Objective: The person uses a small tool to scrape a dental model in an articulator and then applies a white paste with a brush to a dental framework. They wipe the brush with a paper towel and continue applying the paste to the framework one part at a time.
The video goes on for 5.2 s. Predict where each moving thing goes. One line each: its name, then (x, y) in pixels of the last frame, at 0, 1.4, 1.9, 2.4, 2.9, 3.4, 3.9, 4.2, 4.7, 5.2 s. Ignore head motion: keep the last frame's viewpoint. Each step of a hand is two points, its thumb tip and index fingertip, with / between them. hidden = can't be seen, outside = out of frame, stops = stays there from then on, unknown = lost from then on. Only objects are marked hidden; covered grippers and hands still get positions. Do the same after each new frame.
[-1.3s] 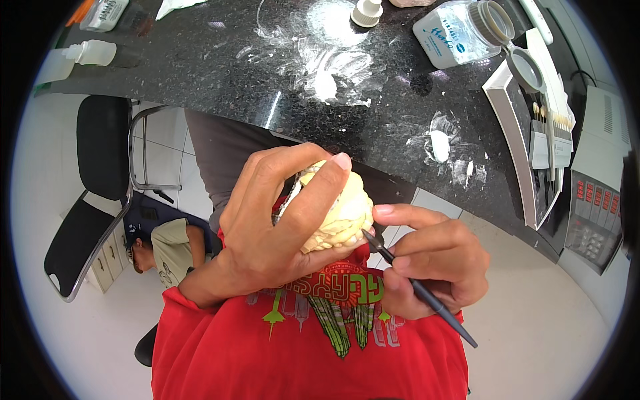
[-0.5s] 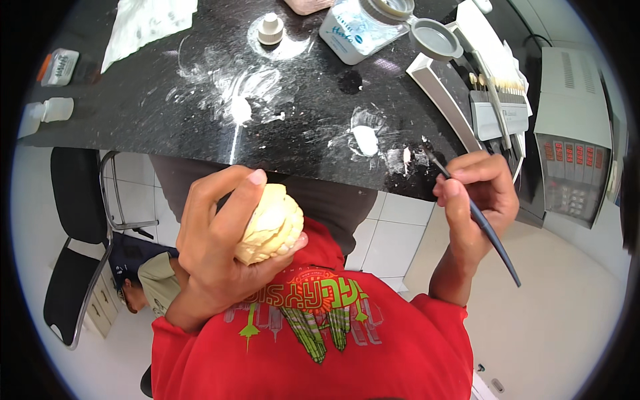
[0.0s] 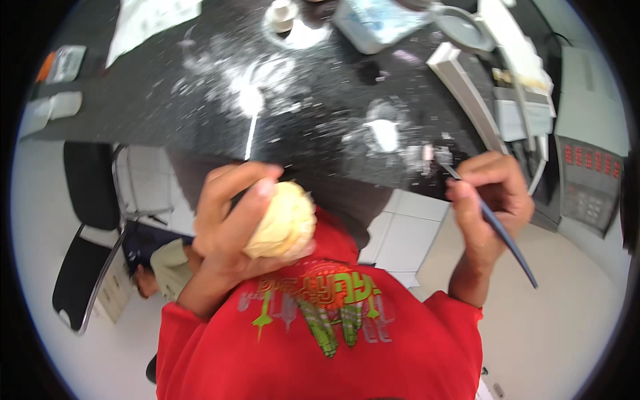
dental models in brass articulator: (278, 220) (280, 234) (282, 231) (280, 233) (280, 229) (281, 230) (277, 232) (278, 231) (276, 244) (269, 254)
black-handled brush: (490, 218) (386, 299) (390, 296) (391, 299) (389, 298) (387, 301) (387, 301) (432, 294) (386, 248) (375, 250)
dental bridge framework: hidden (305, 267) (307, 265) (305, 266) (303, 262) (303, 263) (301, 264) (304, 262) (300, 273) (296, 281)
left hand: (315, 234)/(273, 182) (326, 246)/(299, 204) (327, 242)/(299, 199) (324, 247)/(299, 202) (323, 246)/(289, 191) (323, 248)/(293, 198) (323, 245)/(289, 199) (321, 239)/(290, 199) (310, 241)/(281, 219) (307, 253)/(281, 234)
right hand: (454, 182)/(467, 178) (340, 273)/(353, 271) (343, 272)/(356, 270) (337, 274)/(352, 268) (341, 274)/(352, 271) (334, 277)/(348, 270) (335, 277)/(349, 272) (396, 298)/(435, 272) (311, 276)/(313, 206) (304, 281)/(293, 226)

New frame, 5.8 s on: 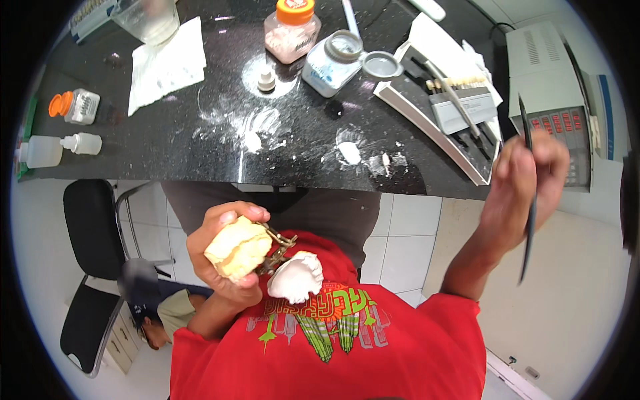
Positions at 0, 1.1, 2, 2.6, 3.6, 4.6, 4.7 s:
dental models in brass articulator: (268, 259) (249, 266) (298, 240) (303, 223) (259, 219) (190, 167) (188, 167)
black-handled brush: (531, 190) (373, 6) (365, 6) stops
silver craft knife: (455, 100) (455, 100) (455, 100) (452, 107) hidden (312, 173) (314, 166)
dental bridge framework: hidden (206, 182) (223, 165) (225, 161) (165, 149) (133, 195) (131, 197)
left hand: (250, 294)/(224, 210) (189, 216)/(241, 189) (187, 202)/(258, 177) (194, 196)/(255, 170) (145, 224)/(178, 154) (206, 254)/(131, 167) (204, 256)/(129, 172)
right hand: (523, 153)/(535, 146) (381, 16)/(381, 7) (423, 31)/(426, 30) (448, 85)/(444, 70) (554, 253)/(471, 126) (285, 75)/(267, 91) (284, 74)/(267, 87)

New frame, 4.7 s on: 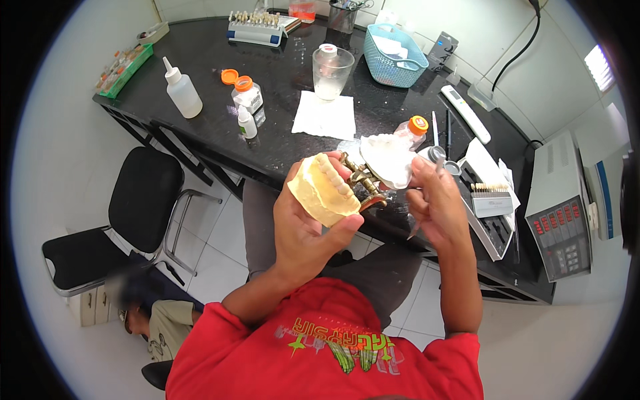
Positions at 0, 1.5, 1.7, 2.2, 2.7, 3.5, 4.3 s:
dental models in brass articulator: (357, 182) (355, 172) (358, 175) (359, 172) (359, 171) (364, 174) (368, 171)
silver craft knife: (425, 203) (429, 214) (427, 220) (433, 196) (410, 230) (418, 209) (419, 214)
dental bridge framework: (333, 174) (376, 182) (382, 185) (380, 187) (380, 188) (381, 178) (389, 174)
left hand: (364, 224)/(336, 162) (377, 203)/(353, 169) (381, 203)/(356, 174) (383, 201)/(360, 179) (383, 196)/(358, 171) (395, 204)/(367, 154) (390, 199)/(373, 159)
right hand: (416, 160)/(399, 164) (401, 215)/(423, 197) (397, 220)/(419, 203) (409, 202)/(415, 184) (389, 223)/(404, 207) (407, 210)/(416, 198) (410, 211)/(417, 198)

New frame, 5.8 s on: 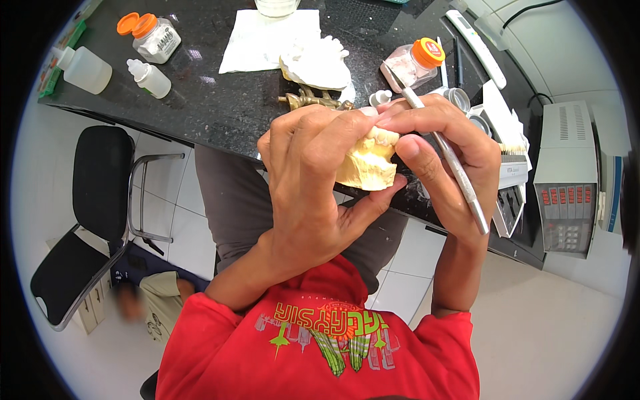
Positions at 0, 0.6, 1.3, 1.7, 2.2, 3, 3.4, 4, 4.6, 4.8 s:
dental models in brass articulator: (340, 112) (337, 111) (338, 110) (339, 116) (327, 127) (329, 123) stops
silver craft knife: (444, 146) (442, 143) (444, 146) (461, 150) (442, 158) (438, 221) (420, 219) (418, 216) (426, 216) (459, 205)
dental bridge framework: (380, 137) (382, 137) (383, 139) (369, 136) (336, 150) (337, 152) stops
left hand: (387, 175)/(362, 115) (386, 174)/(365, 116) (386, 173)/(365, 112) (387, 206)/(337, 104) (342, 169)/(317, 106) (304, 153)/(300, 130) (301, 161)/(298, 141) unknown
right hand: (398, 142)/(390, 126) (392, 138)/(391, 129) (392, 139)/(389, 128) (429, 123)/(406, 112) (385, 144)/(380, 122) (408, 194)/(422, 170) (383, 202)/(406, 187) (377, 197)/(401, 185) (390, 198)/(412, 180) (421, 183)/(417, 154)

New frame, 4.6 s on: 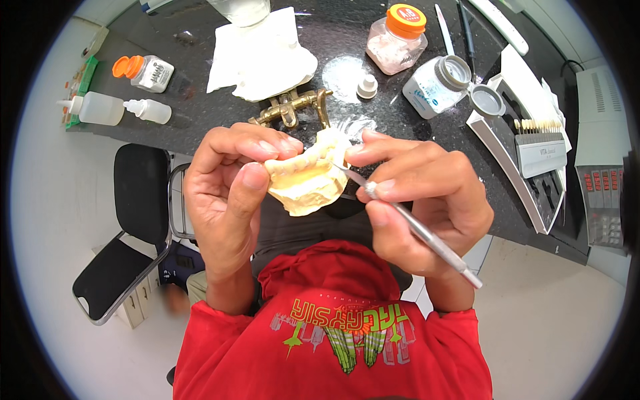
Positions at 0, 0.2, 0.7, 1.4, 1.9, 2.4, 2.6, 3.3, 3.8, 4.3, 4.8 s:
dental models in brass articulator: (298, 125) (292, 127) (297, 136) (298, 139) (296, 137) (296, 135) (296, 134) (291, 134) (293, 128) stops
silver craft knife: (412, 222) (448, 211) (417, 159) (419, 154) (420, 159) (420, 153) (418, 150) (444, 154) (425, 123) (421, 123) (419, 122)
dental bridge framework: (303, 163) (300, 161) (310, 148) (313, 143) (317, 141) (318, 141) (319, 140) (308, 147) (301, 153) stops
left hand: (260, 173)/(262, 154) (261, 170)/(266, 152) (268, 163)/(281, 142) (269, 158)/(285, 145) (272, 159)/(289, 141) (273, 161)/(291, 138) (276, 160)/(291, 138) (270, 153)/(282, 136) (267, 161)/(276, 147) stops
right hand: (371, 202)/(390, 180) (393, 185)/(391, 148) (342, 137)/(330, 123) (349, 126)/(334, 120) (352, 128)/(330, 123) (350, 127)/(331, 120) (350, 125)/(330, 118) (370, 99)/(342, 102) (331, 134)/(328, 130) (328, 135)/(329, 132) (327, 130)/(330, 131)

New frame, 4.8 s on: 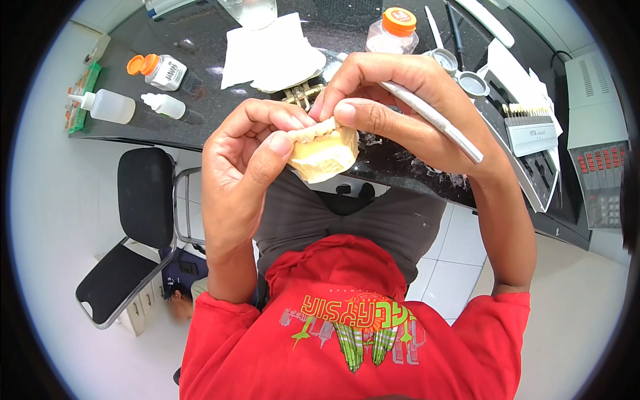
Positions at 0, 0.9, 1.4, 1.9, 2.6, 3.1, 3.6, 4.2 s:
silver craft knife: (416, 104) (441, 100) (449, 109) (444, 100) (445, 104) (610, 118) (451, 20) (439, 32)
dental bridge framework: (314, 131) (311, 93) (312, 91) (309, 96) (300, 103) (321, 123) (416, 236) (413, 193)
left hand: (284, 138)/(290, 127) (272, 93)/(288, 86) (271, 99)/(276, 83) (294, 132)/(263, 107) (284, 119)/(251, 111) (295, 130)/(275, 117) (396, 233)/(398, 225) (388, 189)/(391, 179)
right hand: (339, 112)/(339, 116) (350, 85)/(339, 83) (345, 96)/(341, 87) (337, 89)/(334, 98) (335, 97)/(329, 106) unknown

